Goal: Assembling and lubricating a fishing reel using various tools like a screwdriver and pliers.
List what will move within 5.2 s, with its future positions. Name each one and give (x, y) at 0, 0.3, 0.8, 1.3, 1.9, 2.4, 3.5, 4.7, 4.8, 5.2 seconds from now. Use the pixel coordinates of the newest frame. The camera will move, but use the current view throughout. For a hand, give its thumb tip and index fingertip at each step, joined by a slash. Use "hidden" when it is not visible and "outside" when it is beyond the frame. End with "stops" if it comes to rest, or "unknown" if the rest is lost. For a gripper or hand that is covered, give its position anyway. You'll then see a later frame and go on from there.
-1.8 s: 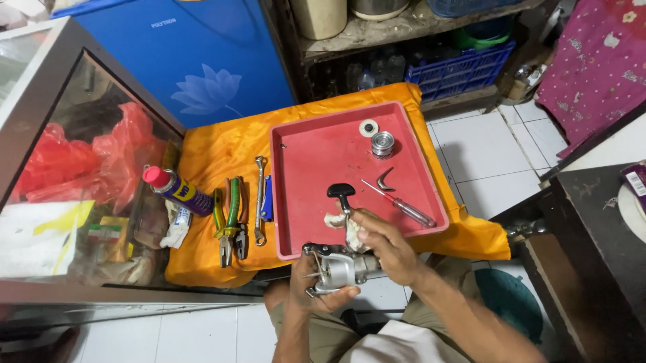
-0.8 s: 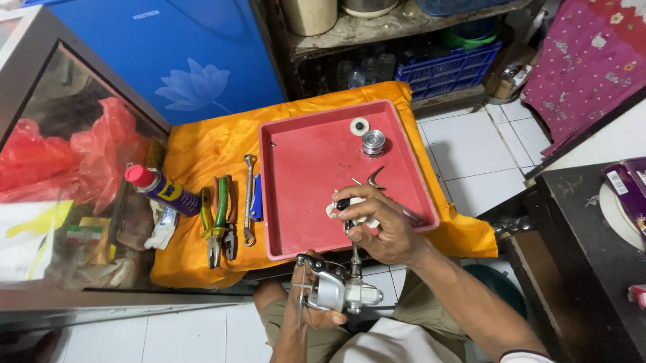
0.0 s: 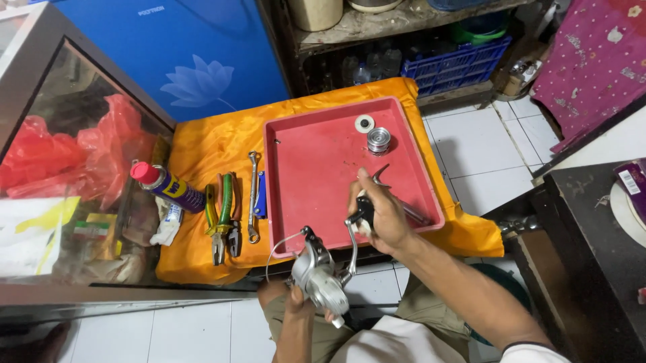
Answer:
silver spinning fishing reel: (319, 279) (308, 267) (326, 245) (314, 202) (298, 201) (308, 203) (332, 203) (315, 230) (312, 228) (328, 229)
small white wiping rag: (361, 220) (372, 188) (371, 162) (347, 190) (329, 240) hidden hidden (371, 213) (381, 227) (353, 228)
left hand: (290, 296)/(326, 305) (285, 270)/(329, 284) (293, 246)/(348, 261) (294, 211)/(317, 191) (295, 209)/(302, 186) (306, 208)/(312, 187) (360, 273)/(306, 208) (349, 231)/(305, 213) (348, 226)/(308, 211) (355, 232)/(316, 216)
right hand: (364, 171)/(348, 214) (389, 220)/(360, 208) (383, 139)/(363, 160) (346, 198)/(343, 162) (337, 244)/(321, 235) (326, 249)/(322, 247) (401, 197)/(383, 215) (369, 229)/(373, 210) (374, 232)/(377, 213) (347, 235)/(353, 224)

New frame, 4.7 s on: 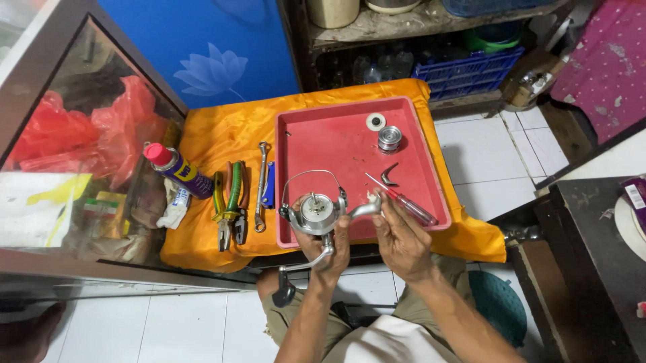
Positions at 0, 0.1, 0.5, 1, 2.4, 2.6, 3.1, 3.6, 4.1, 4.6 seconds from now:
silver spinning fishing reel: (320, 214) (316, 212) (332, 215) (340, 220) (317, 205) (320, 202) (337, 204) (344, 208) (343, 212) (341, 215)
small white wiping rag: (376, 200) (385, 214) (358, 213) (368, 220) (364, 221) (362, 221) (394, 199) (361, 201) (359, 220) (357, 223)
left hand: (352, 217)/(311, 197) (351, 212)/(313, 195) (358, 219)/(321, 201) (356, 216)/(324, 210) (364, 213)/(310, 189) (359, 208)/(321, 187) (326, 210)/(342, 197) (337, 215)/(349, 203) (335, 222)/(332, 189) (339, 225)/(342, 183)
right hand: (372, 216)/(378, 197) (377, 219)/(381, 200) (351, 219)/(358, 208) (361, 219)/(359, 214) (372, 223)/(361, 202) (370, 224)/(361, 206) (405, 202)/(397, 191) (364, 218)/(359, 208) (363, 218)/(359, 209) (361, 220)/(355, 213)

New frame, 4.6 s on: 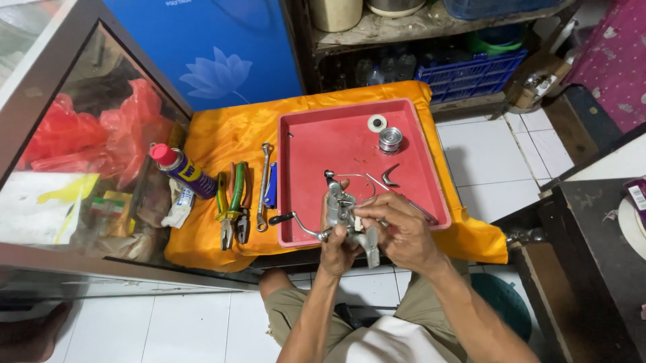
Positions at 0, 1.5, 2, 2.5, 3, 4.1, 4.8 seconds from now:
silver spinning fishing reel: (343, 214) (332, 219) (332, 223) (318, 217) (318, 208) (333, 209) (329, 204)
small white wiping rag: (358, 222) (350, 232) (345, 197) (347, 217) (339, 216) (352, 198) (352, 200)
left hand: (340, 224)/(344, 183) (303, 224)/(337, 191) (313, 234)/(359, 206) (291, 221)/(352, 217) (290, 217)/(340, 223) (320, 205)/(353, 208) (328, 199)/(346, 202)
right hand: (363, 219)/(356, 211) (358, 230)/(358, 230) (355, 209)/(351, 202) (355, 218)/(351, 210) (347, 218)/(341, 210) (353, 199)/(346, 188) (353, 200)/(348, 192)

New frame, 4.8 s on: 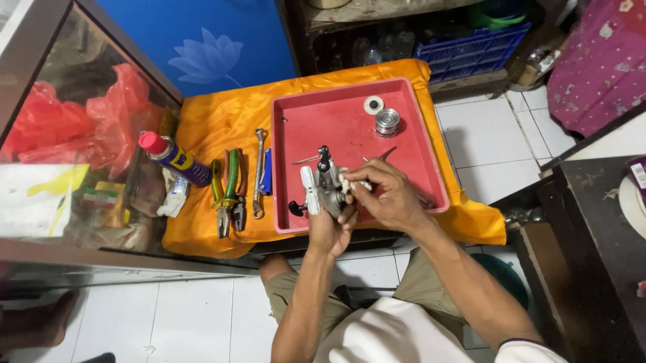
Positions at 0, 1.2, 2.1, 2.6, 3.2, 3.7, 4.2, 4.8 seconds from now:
silver spinning fishing reel: (327, 189) (324, 187) (328, 194) (332, 192) (335, 193) (341, 194) (350, 204) (314, 193)
small white wiping rag: (349, 184) (347, 186) (384, 174) (385, 165) (361, 190) (368, 173) (361, 168) (454, 173)
left hand: (325, 183)/(344, 186) (313, 171)/(317, 163) (334, 201)/(311, 174) (324, 196)/(327, 180) (340, 200)/(317, 176) (359, 206)/(319, 184) (366, 216)/(332, 191) (287, 187)/(329, 170)
right hand: (351, 184)/(346, 176) (352, 197)/(344, 193) (354, 177)/(356, 178) (356, 161)/(357, 171) (361, 188)/(348, 186) (373, 176)/(358, 162) (362, 165)/(353, 155) (459, 167)/(448, 153)

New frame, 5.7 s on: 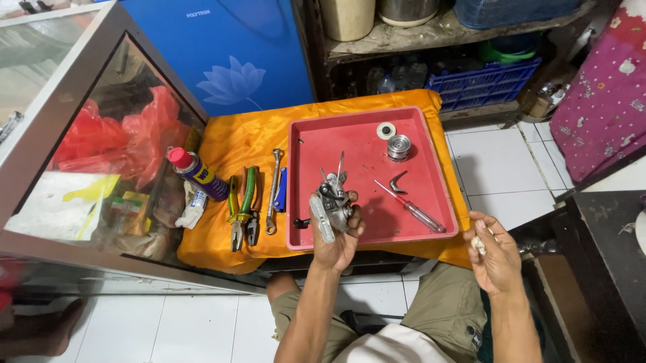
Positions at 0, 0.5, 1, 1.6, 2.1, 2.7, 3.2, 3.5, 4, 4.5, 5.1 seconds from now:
silver spinning fishing reel: (332, 203) (330, 206) (337, 216) (338, 221) (313, 200) (322, 196) (321, 195) (320, 194) (322, 198) stops
small white wiping rag: (478, 244) (444, 224) (397, 195) (431, 159) (396, 175) (368, 188) (392, 176) hidden hidden hidden hidden
screwdriver with red and clear handle: (412, 208) (412, 208) (412, 208) (412, 208) (405, 200) (352, 178) (368, 165) (386, 207) (387, 216) (389, 214) (393, 215)
left hand: (309, 198)/(346, 193) (312, 205)/(342, 197) (305, 209)/(357, 220) (314, 223)/(358, 195) (301, 194)/(321, 186) (307, 189)/(330, 177) (311, 193)/(329, 171) (310, 194)/(323, 165) (309, 200)/(332, 169) (306, 200)/(349, 178) (311, 199)/(343, 176)
right hand: (479, 223)/(473, 215) (487, 222)/(470, 226) (365, 190)/(362, 173) (404, 145)/(393, 148) (405, 216)/(417, 207) (352, 189)/(354, 188) (370, 180)/(368, 168) (400, 222)/(384, 206) (397, 229)/(388, 211) (401, 223)/(390, 208) (406, 225)/(396, 211)

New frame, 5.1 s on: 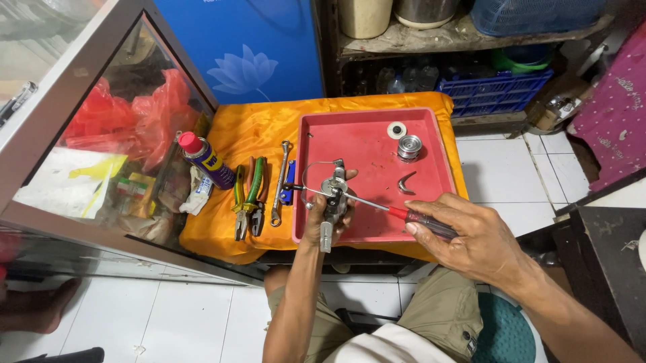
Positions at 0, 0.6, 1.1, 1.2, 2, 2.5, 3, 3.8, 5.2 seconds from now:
silver spinning fishing reel: (334, 196) (331, 196) (328, 201) (329, 197) (349, 209) (346, 212) (350, 210) (373, 216) (358, 210)
small white wiping rag: hidden hidden hidden hidden (460, 210) hidden hidden hidden (477, 237)
screwdriver with red and clear handle: (404, 215) (405, 215) (400, 222) (402, 220) (435, 193) (407, 188) (400, 210) (399, 205) (428, 226)
left hand: (320, 194)/(352, 173) (320, 196)/(348, 170) (316, 203)/(348, 177) (318, 202)/(346, 173) (367, 215)/(346, 178) (376, 222)/(330, 180) (378, 224)/(346, 180) (376, 223)/(385, 204) (344, 196)/(383, 194)
right hand: (417, 226)/(407, 211) (418, 226)/(409, 210) (413, 232)/(402, 216) (412, 228)/(401, 213) (423, 215)/(426, 202) (392, 204)/(387, 195) (389, 223)/(392, 217) (383, 232)/(391, 216) (442, 245)/(437, 229)

